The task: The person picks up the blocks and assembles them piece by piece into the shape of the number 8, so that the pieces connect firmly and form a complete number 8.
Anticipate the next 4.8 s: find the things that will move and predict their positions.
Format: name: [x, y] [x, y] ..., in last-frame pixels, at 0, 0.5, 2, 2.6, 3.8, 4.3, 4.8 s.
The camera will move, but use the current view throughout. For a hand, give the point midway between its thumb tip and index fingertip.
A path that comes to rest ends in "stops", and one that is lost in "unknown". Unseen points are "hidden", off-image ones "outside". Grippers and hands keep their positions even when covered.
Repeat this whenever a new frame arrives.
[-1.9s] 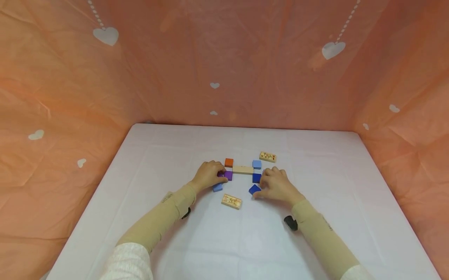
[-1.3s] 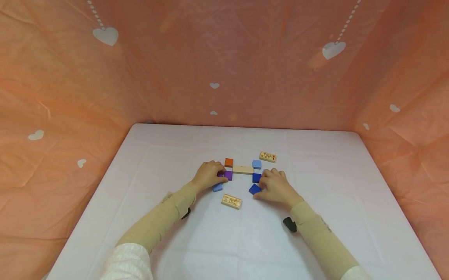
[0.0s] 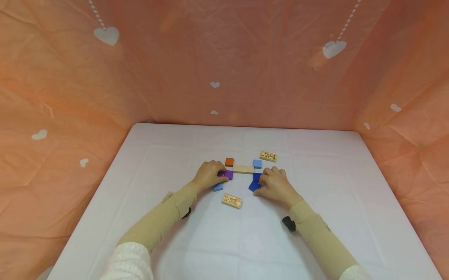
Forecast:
left hand: [224, 176] [225, 176] [224, 176] [224, 176] [219, 175] [217, 181] [214, 186]

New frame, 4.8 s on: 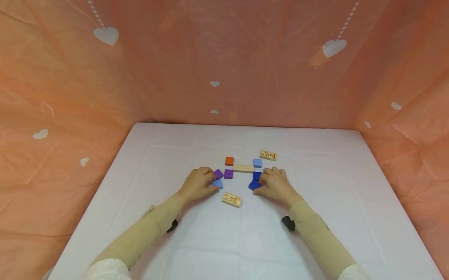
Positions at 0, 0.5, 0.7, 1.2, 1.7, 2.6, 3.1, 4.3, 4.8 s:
light blue square block: [217, 184] [219, 185] [220, 185] [226, 184] [229, 184] stops
left hand: [214, 186] [214, 187] [214, 186] [221, 187] [224, 186] stops

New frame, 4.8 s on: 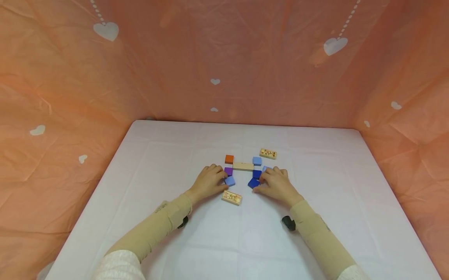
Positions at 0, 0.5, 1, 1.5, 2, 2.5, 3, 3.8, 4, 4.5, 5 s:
printed wooden rectangular block: [232, 198] [232, 198] [232, 198] [232, 198] [232, 198] [234, 197] [237, 195] [239, 192] stops
right hand: [254, 187] [251, 186] [241, 192] [236, 197] [234, 201] [237, 201] [241, 198] [243, 194] stops

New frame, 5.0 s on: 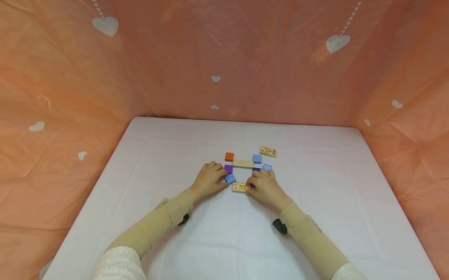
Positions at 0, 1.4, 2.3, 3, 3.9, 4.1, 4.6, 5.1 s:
right hand: [244, 189] [244, 189] [244, 189] [253, 180] [268, 164] [268, 166] [267, 170] [266, 170]

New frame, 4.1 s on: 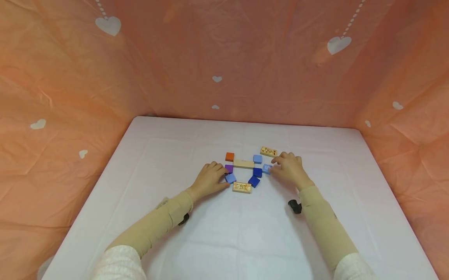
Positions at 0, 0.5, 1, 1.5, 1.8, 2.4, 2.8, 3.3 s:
light blue square block: [267, 169] [267, 169] [267, 168] [267, 168] [269, 166] [270, 163] [270, 159] [269, 155]
left hand: [226, 180] [226, 180] [220, 175] [212, 170] [211, 171] [210, 169] stops

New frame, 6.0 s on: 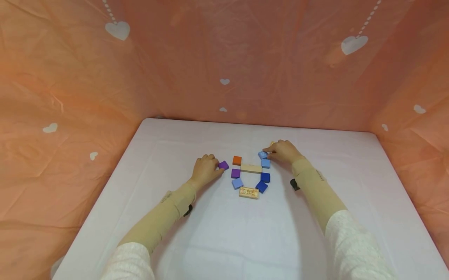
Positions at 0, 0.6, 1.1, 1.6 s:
purple square block: [224, 166] [223, 162] [226, 153] [231, 150]
left hand: [217, 169] [217, 165] [221, 156] [225, 151]

